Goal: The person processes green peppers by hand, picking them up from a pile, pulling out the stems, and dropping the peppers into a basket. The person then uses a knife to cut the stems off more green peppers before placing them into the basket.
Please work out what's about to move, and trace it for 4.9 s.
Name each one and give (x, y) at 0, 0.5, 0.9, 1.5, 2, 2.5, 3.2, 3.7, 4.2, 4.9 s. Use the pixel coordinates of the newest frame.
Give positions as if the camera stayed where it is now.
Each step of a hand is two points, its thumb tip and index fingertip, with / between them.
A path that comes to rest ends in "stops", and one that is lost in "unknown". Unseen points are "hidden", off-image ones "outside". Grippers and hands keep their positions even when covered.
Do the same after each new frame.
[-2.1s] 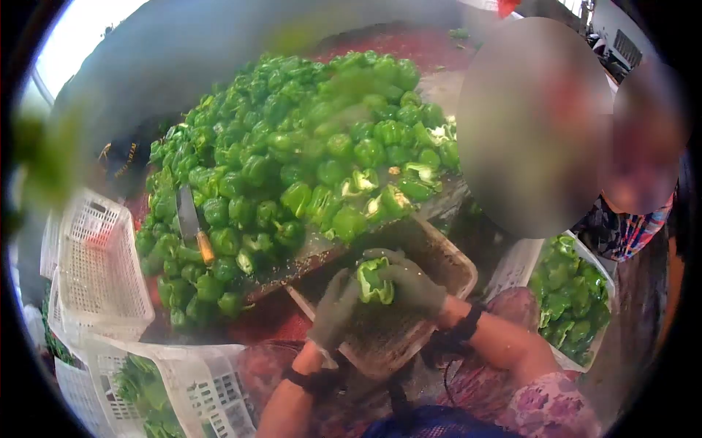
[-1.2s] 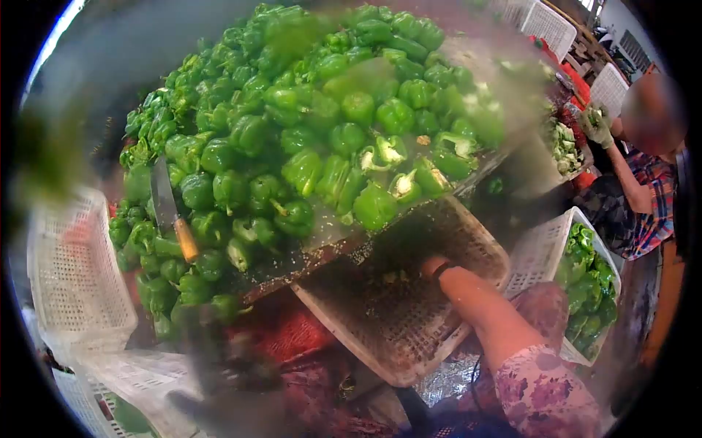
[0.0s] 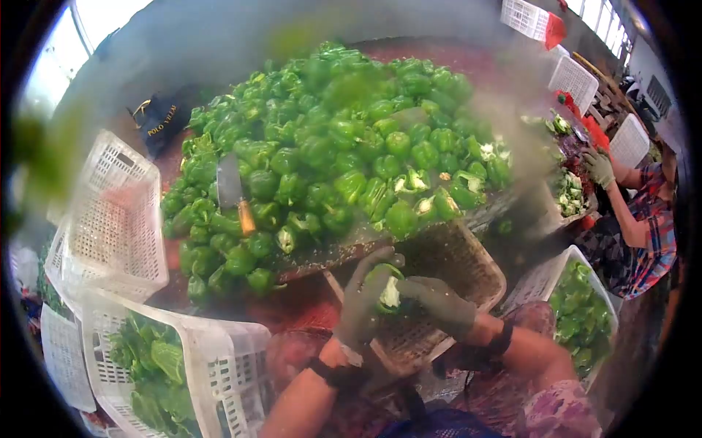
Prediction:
green pepper piece with white core: (386, 290) (389, 290) (387, 306) (393, 304) (392, 304) (391, 302) (147, 363) hidden hidden hidden
green pepper half: hidden hidden hidden hidden hidden hidden hidden hidden (322, 257) (342, 291)
left hand: (380, 267)/(384, 250) (375, 257)/(400, 263) (378, 267)/(395, 275) (393, 270)/(399, 269) (392, 271)/(396, 270) (390, 275)/(394, 271) (136, 326)/(114, 293) (330, 265)/(361, 260) (294, 265)/(299, 252) (353, 289)/(341, 260)
right hand: (402, 285)/(393, 289) (406, 312)/(393, 279) (391, 328)/(383, 295) (397, 317)/(395, 296) (396, 315)/(390, 298) (418, 270)/(424, 255) (401, 288)/(403, 275) (313, 239)/(319, 222) (333, 257)/(332, 242) (349, 304)/(335, 282)

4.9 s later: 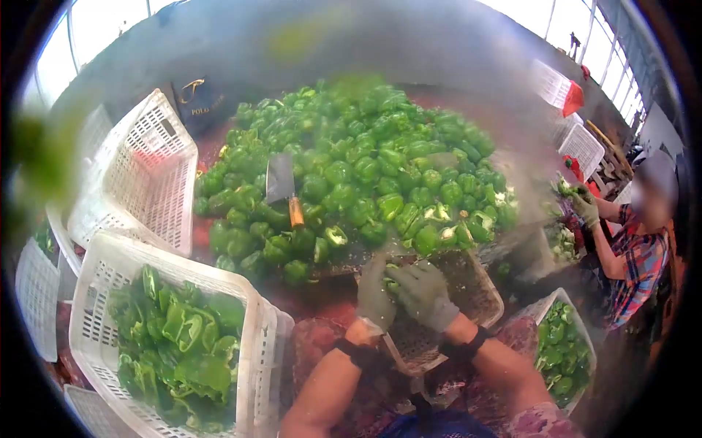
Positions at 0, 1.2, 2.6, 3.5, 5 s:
green pepper piece with white core: (321, 251) (321, 251) (419, 277) hidden hidden
left hand: (399, 281)/(394, 255) (402, 277)/(400, 260) (411, 256)/(421, 256) (430, 262)/(434, 258) (452, 279)/(454, 262)
right hand: (396, 291)/(391, 270) (417, 280)/(415, 272) (441, 288)/(443, 268) (423, 288)/(420, 274) (437, 301)/(430, 288)

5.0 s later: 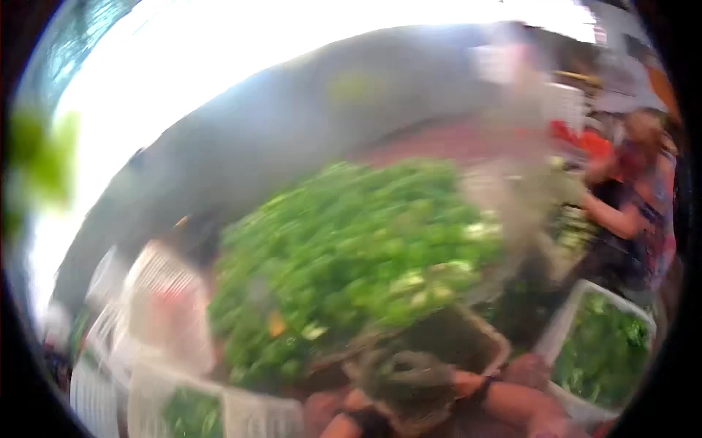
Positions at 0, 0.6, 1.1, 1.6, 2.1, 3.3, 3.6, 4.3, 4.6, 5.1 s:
green pepper piece with white core: hidden hidden hidden hidden (378, 363) (392, 365) (391, 367) (386, 366) (388, 366) (372, 364)
left hand: (394, 360)/(398, 340) (383, 357)/(385, 342) (365, 365)/(375, 354) (382, 343)/(389, 337) (377, 348)/(390, 338) (382, 354)/(387, 353) (387, 359)/(387, 353) (384, 351)/(386, 351) (387, 358)/(385, 356) (360, 343)/(369, 347)
right hand: (391, 378)/(386, 366) (375, 376)/(376, 367) (358, 387)/(360, 374) (384, 372)/(383, 356) (379, 373)/(379, 364) (385, 375)/(384, 366) (386, 375)/(383, 363) (385, 377)/(384, 368) (384, 374)/(387, 367) (406, 352)/(413, 337)

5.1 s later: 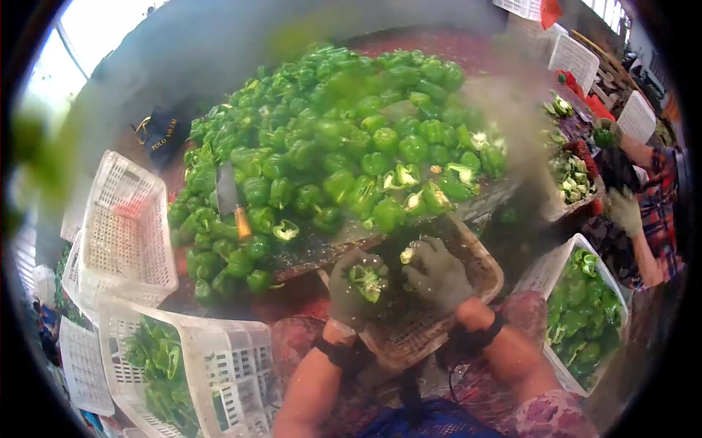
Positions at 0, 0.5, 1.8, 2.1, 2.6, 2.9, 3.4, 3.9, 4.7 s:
green pepper piece with white core: (366, 283) (367, 263) hidden hidden hidden hidden hidden hidden hidden
small cut green pepper piece: (285, 230) (285, 230) (315, 248) (354, 289) (380, 289) hidden hidden hidden hidden
left hand: (352, 253)/(364, 259) (344, 263)/(361, 254) (297, 275)/(286, 261) (347, 275)/(352, 265) (387, 271)/(398, 264) (381, 261)/(390, 254) (366, 252)/(381, 248) (373, 260)/(383, 253) (363, 257)/(374, 250)
right hand: (408, 270)/(417, 250) (383, 276)/(377, 270) (317, 262)/(315, 246) (361, 311)/(356, 291) (380, 303)/(379, 296) (371, 297)/(367, 288) (357, 281)/(357, 277) (364, 286)/(363, 280) (357, 280)/(353, 258)

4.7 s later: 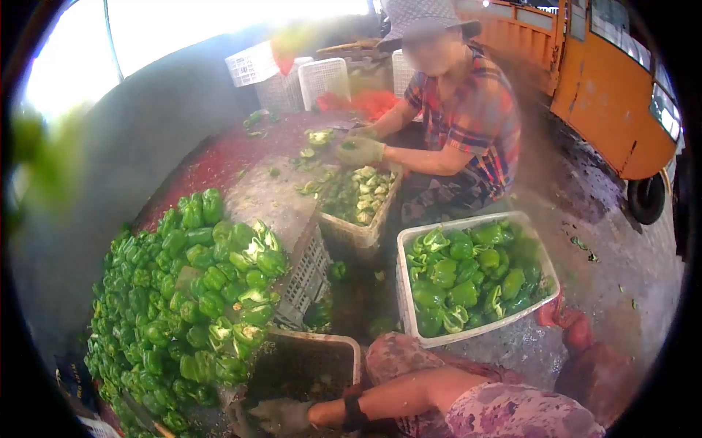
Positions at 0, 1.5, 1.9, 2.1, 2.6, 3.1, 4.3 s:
cut green pepper: (249, 336) (249, 336) (249, 336) (249, 336) (244, 337) (246, 419) (264, 425)
right hand: (259, 422)/(244, 409) (259, 420)/(249, 410) (250, 407)/(245, 399) (244, 371)/(238, 354) (250, 347)/(241, 330) (262, 430)/(238, 414) (271, 437)/(267, 428)

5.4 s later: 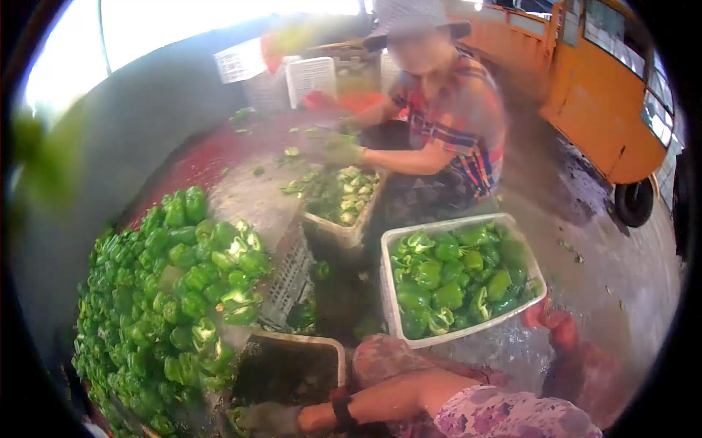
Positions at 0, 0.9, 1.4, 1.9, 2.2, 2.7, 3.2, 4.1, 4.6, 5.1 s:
green pepper half with white core: hidden hidden hidden hidden hidden hidden (218, 360) (218, 360) (218, 360) (224, 403)
left hand: (219, 416)/(227, 404) (239, 419)/(247, 405) (232, 406)/(240, 393) (231, 415)/(234, 401) (230, 412)/(236, 399) (208, 415)/(216, 398) (224, 417)/(221, 402) outside/(168, 431) (216, 405)/(217, 396) (203, 403)/(214, 387)
right hand: (239, 412)/(220, 409) (241, 412)/(227, 409) (242, 414)/(231, 412) (241, 420)/(232, 417) (250, 404)/(237, 407) (237, 413)/(229, 401) (249, 436)/(240, 426) (215, 377)/(209, 360) (219, 353)/(215, 340) (217, 399)/(200, 387)

